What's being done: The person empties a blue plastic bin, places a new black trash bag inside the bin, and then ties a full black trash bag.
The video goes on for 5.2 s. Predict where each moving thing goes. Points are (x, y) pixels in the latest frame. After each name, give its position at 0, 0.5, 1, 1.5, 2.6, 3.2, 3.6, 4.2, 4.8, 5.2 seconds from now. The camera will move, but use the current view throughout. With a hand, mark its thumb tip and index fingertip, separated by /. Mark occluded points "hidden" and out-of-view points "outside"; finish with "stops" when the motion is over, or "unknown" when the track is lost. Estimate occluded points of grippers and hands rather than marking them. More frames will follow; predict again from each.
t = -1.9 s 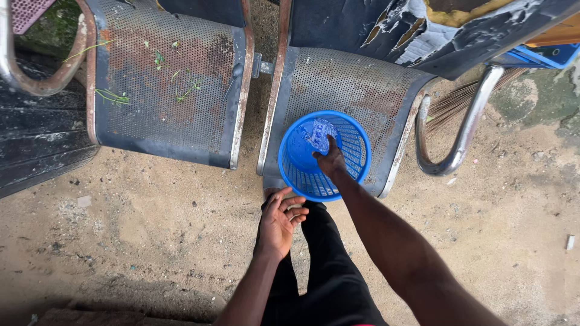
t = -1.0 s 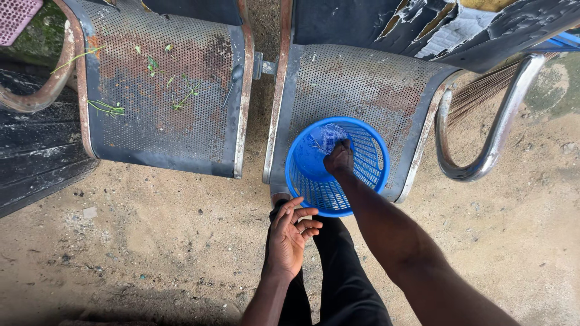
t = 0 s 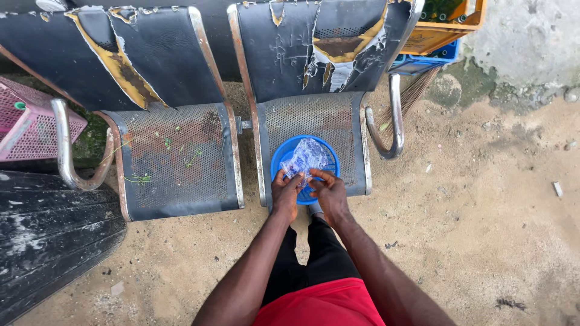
clear printed plastic sachet: (305, 160) (302, 163) (304, 166) (305, 167) (398, 205) (529, 265) outside outside outside outside
left hand: (302, 174)/(296, 168) (301, 175)/(297, 168) (299, 174)/(298, 165) (293, 170)/(297, 166) (395, 192)/(393, 198) (524, 244)/(514, 247) outside outside outside outside
right hand: (310, 181)/(310, 172) (308, 184)/(307, 179) (315, 170)/(325, 166) (318, 168)/(323, 178) (425, 205)/(421, 202) (568, 281)/(557, 277) outside outside outside outside

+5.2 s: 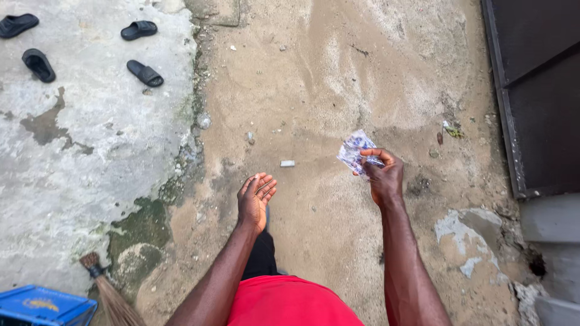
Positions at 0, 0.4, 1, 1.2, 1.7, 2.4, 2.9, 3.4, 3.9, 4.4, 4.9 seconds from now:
clear printed plastic sachet: (358, 152) (358, 63) outside outside outside outside outside outside outside outside outside
left hand: (256, 177)/(264, 174) (215, 65)/(223, 68) outside/(191, 2) outside outside outside outside outside outside outside outside
right hand: (363, 161)/(364, 153) (359, 76)/(363, 66) outside outside outside outside outside outside outside outside outside

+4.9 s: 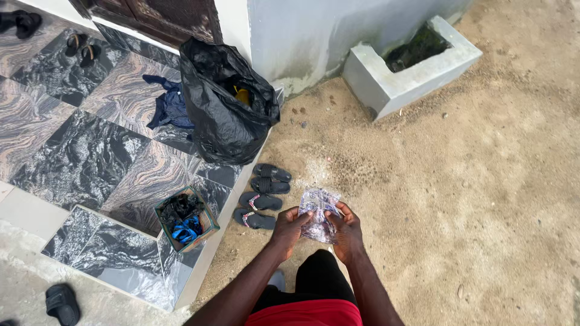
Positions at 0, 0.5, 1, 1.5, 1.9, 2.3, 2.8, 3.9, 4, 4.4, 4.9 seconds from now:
clear printed plastic sachet: (319, 214) (312, 152) (286, 125) (271, 122) (282, 119) (282, 119) (282, 119) hidden hidden hidden hidden
left hand: (312, 209)/(316, 211) (301, 157)/(305, 163) (283, 137)/(280, 140) (287, 167)/(284, 171) (290, 161)/(286, 163) (304, 178)/(302, 179) (290, 235)/(300, 227) outside outside outside outside
right hand: (327, 210)/(331, 198) (322, 153)/(321, 152) (293, 123)/(290, 122) (281, 125)/(282, 124) (297, 125)/(296, 126) (318, 138)/(315, 144) (304, 184)/(303, 196) outside outside outside outside

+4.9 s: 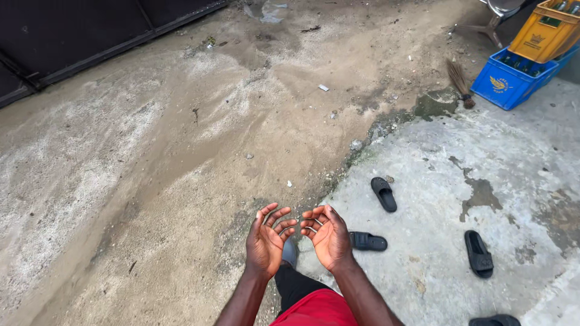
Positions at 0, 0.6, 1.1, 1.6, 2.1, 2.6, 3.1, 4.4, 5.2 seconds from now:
left hand: (256, 218)/(274, 209) (245, 55)/(260, 58) outside outside outside outside outside outside outside
right hand: (331, 213)/(318, 217) (314, 30)/(301, 36) outside outside outside outside outside outside outside

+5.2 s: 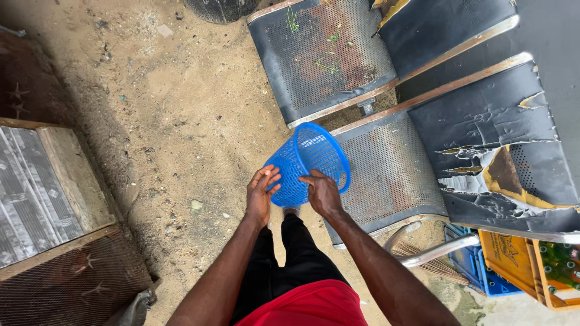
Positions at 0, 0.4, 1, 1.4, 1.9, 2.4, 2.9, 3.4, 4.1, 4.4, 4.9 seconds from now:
blue plastic mesh bin: (306, 166) (295, 165) (279, 165) (271, 147) (265, 123) (292, 97) (266, 128) (304, 170) (347, 206) (368, 205) (379, 194)
left hand: (267, 171)/(272, 166) (258, 174)/(263, 169) (248, 179)/(251, 172) (189, 185)/(180, 177) (116, 125)/(125, 99) (84, 130)/(88, 113) (157, 141)/(169, 131) (275, 189)/(271, 172) (316, 215)/(316, 196) (336, 210)/(337, 195) (335, 210)/(326, 189)
right hand: (314, 185)/(301, 177) (295, 187)/(284, 182) (285, 179)/(274, 154) (314, 134)/(310, 136) (298, 124)/(286, 121) (305, 123)/(293, 124) (324, 130)/(307, 135) (278, 215)/(282, 199) (343, 241)/(347, 238) (359, 240)/(369, 240) (373, 246)/(378, 253)

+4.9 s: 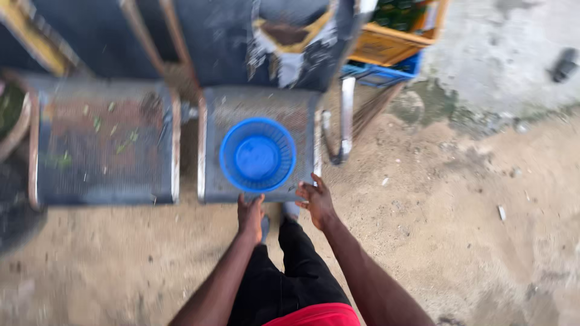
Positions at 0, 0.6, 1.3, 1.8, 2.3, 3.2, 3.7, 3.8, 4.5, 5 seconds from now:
left hand: (262, 197)/(242, 194) (452, 214)/(451, 210) outside outside outside outside outside outside outside outside
right hand: (302, 183)/(314, 174) (509, 256)/(490, 236) outside outside outside outside outside outside outside outside

